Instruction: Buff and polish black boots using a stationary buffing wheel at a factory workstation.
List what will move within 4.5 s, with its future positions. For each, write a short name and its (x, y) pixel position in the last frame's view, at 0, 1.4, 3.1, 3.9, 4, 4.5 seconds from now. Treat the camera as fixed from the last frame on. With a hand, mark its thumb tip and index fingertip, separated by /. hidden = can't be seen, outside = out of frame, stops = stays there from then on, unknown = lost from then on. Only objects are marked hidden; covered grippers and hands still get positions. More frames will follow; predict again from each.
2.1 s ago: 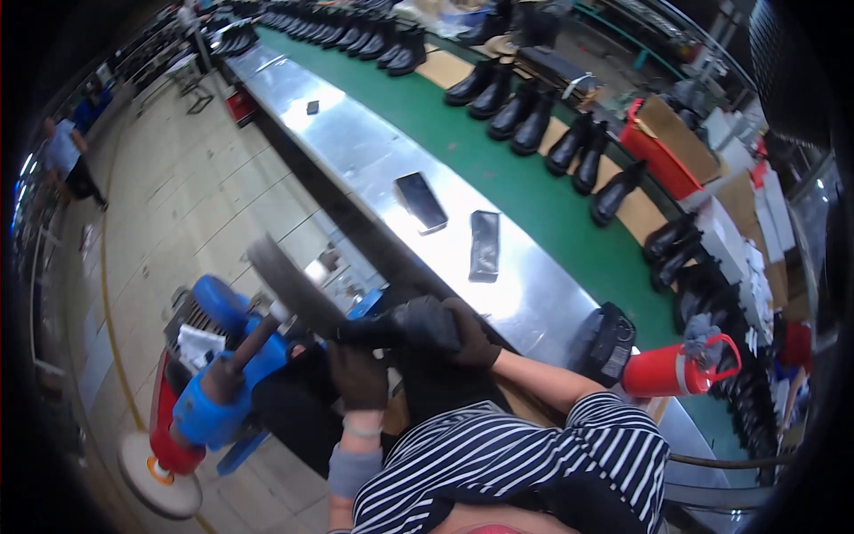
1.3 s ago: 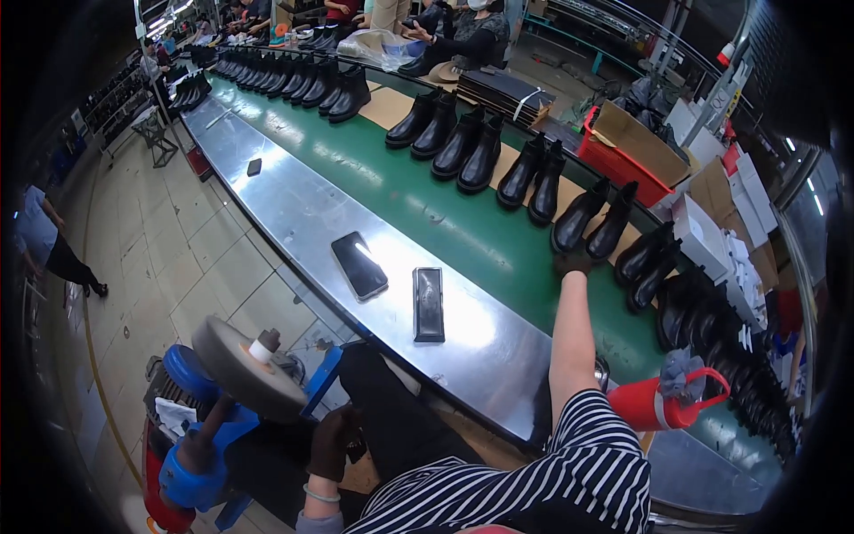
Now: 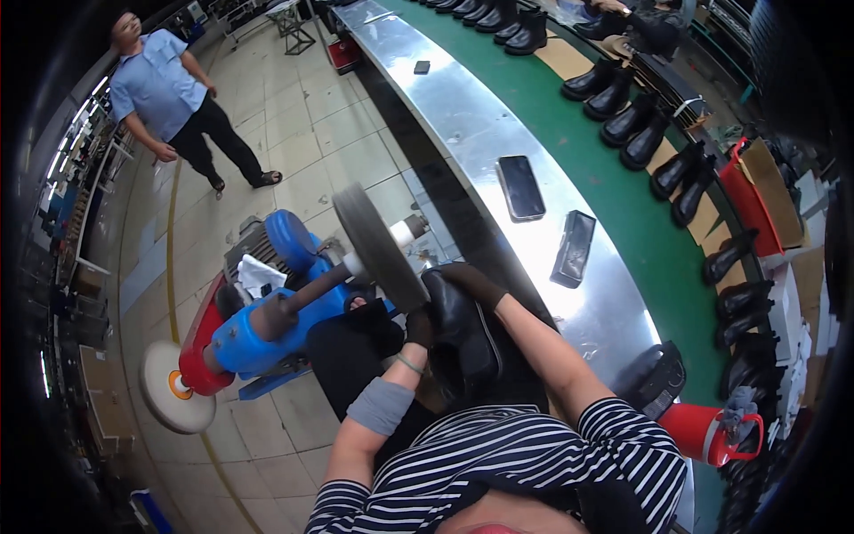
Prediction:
black ankle boot: (462, 334) (440, 336) (439, 346) (438, 343) (439, 329) (419, 336)
left hand: (431, 310)/(436, 297) (400, 324)/(416, 316) (409, 306)/(406, 296) (424, 336)/(448, 327) (416, 314)/(449, 317) (399, 316)/(424, 312)
right hand: (438, 280)/(434, 272) (404, 268)/(392, 261) (468, 366)/(426, 325) (474, 307)/(461, 321) (468, 295)/(457, 311) (437, 280)/(433, 297)

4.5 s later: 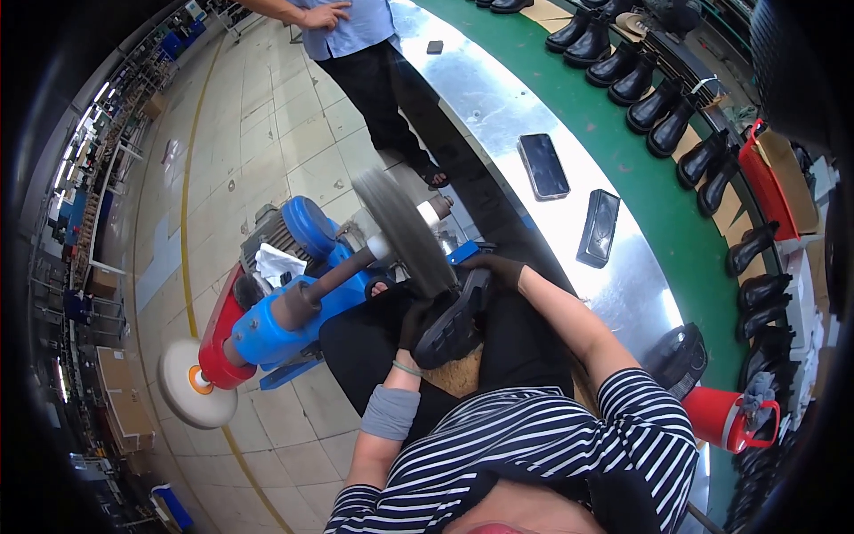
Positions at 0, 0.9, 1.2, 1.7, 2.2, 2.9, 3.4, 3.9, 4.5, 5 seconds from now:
black ankle boot: (451, 320) (464, 330) (477, 321) (495, 276) (475, 307) (456, 318) (503, 303) (739, 172) (750, 231) (750, 231)
black polishing wax bar: (598, 228) (598, 228) (598, 228) (598, 228) (598, 228) (598, 228) (598, 228) (598, 228) (599, 207) (596, 207)
left hand: (430, 300)/(456, 296) (443, 328)/(446, 318) (453, 304)/(458, 295) (457, 294)/(470, 286) (453, 297)/(468, 285) (421, 305)/(433, 294) (452, 288)/(476, 275) (495, 298)/(504, 277) (477, 290)/(486, 287) (480, 294)/(488, 287)
right hand: (467, 263)/(463, 280) (454, 239)/(436, 260) (481, 233)/(457, 243) (498, 294)/(514, 240) (497, 332)/(485, 296) (490, 311)/(487, 286) (528, 326)/(557, 291) (735, 218)/(721, 190) (582, 216)/(623, 196) (576, 222)/(603, 206)

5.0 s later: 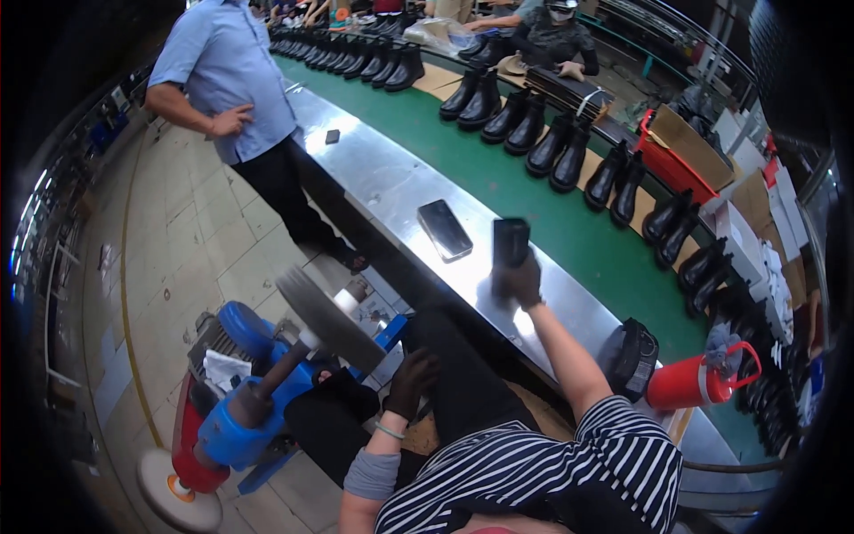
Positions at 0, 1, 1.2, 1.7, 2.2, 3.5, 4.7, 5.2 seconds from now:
black ankle boot: (627, 191) (627, 191) (627, 191) (627, 191) (627, 191) (602, 177) (403, 363) (403, 356)
black polishing wax bar: (508, 254) (391, 365) (385, 365) (487, 298) (493, 250) stops
left hand: (420, 361)/(427, 353) (400, 362)/(395, 353) (401, 363)/(399, 354) (419, 364)/(418, 345) (413, 361)/(415, 350) (426, 347)/(426, 347) (390, 359)/(399, 348) (386, 353)/(399, 341)
right hand: (494, 272)/(516, 250) (387, 381)/(398, 354) (387, 382)/(399, 353) (473, 300)/(490, 290) (612, 227)/(617, 230) (594, 200)/(603, 203) (379, 310)/(367, 322) (407, 283)/(374, 312)

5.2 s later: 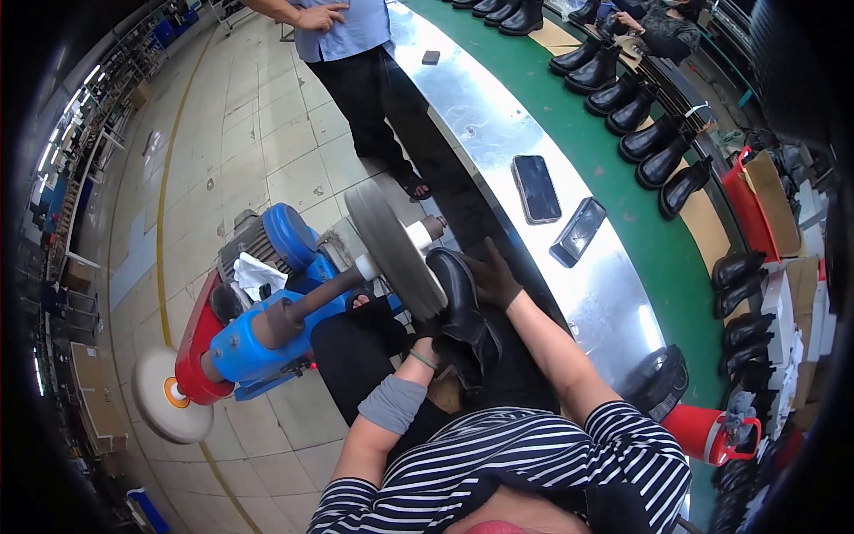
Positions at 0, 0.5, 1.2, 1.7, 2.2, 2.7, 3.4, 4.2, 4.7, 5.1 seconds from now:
black ankle boot: (460, 314) (459, 350) (483, 316) (445, 354) (483, 366) (480, 353) (440, 341) (472, 353) (491, 339) (453, 314)
left hand: (436, 299)/(451, 290) (431, 322)/(448, 311) (401, 281)/(423, 268) (436, 314)/(452, 309) (447, 313)/(449, 305) (444, 369)/(448, 345) (419, 318)/(439, 314) (430, 344)/(439, 337) (459, 319)/(467, 315) (441, 297)/(458, 286)
right hand: (488, 237)/(442, 256) (449, 274)/(420, 291) (495, 323)/(480, 317) (476, 374)/(439, 321) (519, 388)/(483, 341) (501, 318)/(484, 324) (452, 264)/(437, 284) (452, 255)/(428, 262) (498, 289)/(498, 261) (447, 323)/(453, 275)

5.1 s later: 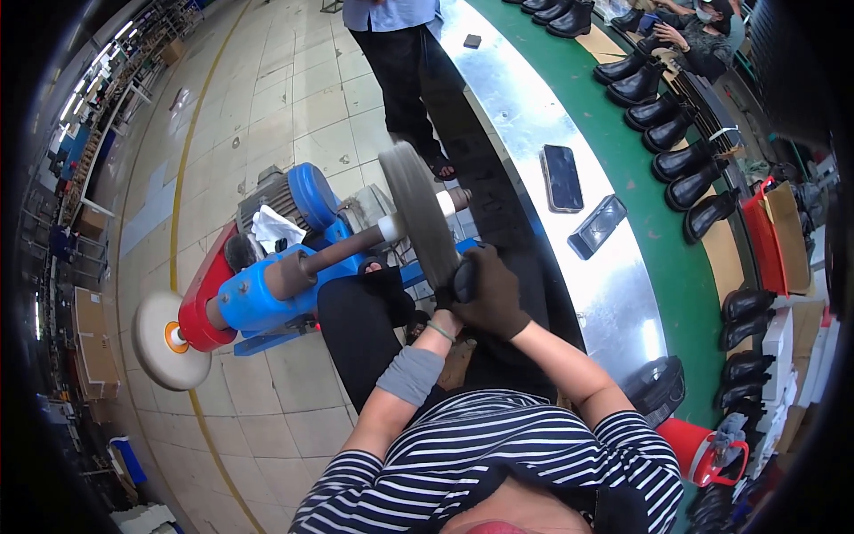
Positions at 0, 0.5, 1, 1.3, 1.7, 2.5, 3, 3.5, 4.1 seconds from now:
black ankle boot: (467, 287) (479, 299) (453, 296) (484, 302) (490, 308) (456, 320) (488, 305) (660, 277) (698, 181)
left hand: (454, 276)/(472, 268) (449, 279)/(463, 273) (430, 280)/(433, 265) (443, 268)/(461, 257) (441, 279)/(455, 274) (409, 295)/(417, 286) (429, 283)/(433, 277) (486, 292)/(502, 270) (468, 304)/(475, 302)
right hand: (458, 300)/(470, 253) (509, 313)/(509, 284) (485, 298)/(477, 274) (514, 322)/(522, 289) (515, 334)/(515, 298) (489, 327)/(478, 319) (511, 350)/(513, 306) (628, 306)/(602, 273) (710, 263)/(693, 258)

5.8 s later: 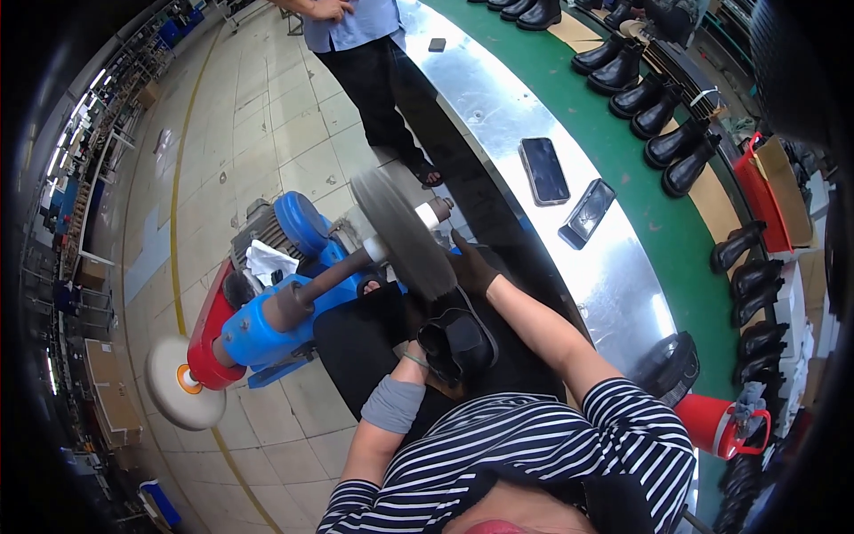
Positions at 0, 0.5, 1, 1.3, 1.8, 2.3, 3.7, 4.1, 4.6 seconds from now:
black ankle boot: (458, 334) (460, 323) (449, 337) (463, 332) (486, 298) (496, 333) (462, 307) (452, 323) (457, 328)
left hand: (437, 300)/(439, 289) (441, 299)/(454, 289) (422, 299)/(439, 294) (436, 303)/(461, 302) (412, 267)/(427, 252) (429, 282)/(457, 273) (437, 304)/(467, 304) (434, 299)/(456, 297) (426, 305)/(431, 291)
right hand: (454, 231)/(419, 249) (481, 225)/(451, 223) (442, 233)/(416, 245) (495, 355)/(479, 288) (491, 310)/(477, 312) (526, 371)/(500, 310) (493, 277)/(484, 285) (458, 264)/(452, 274) (452, 241)/(437, 260)

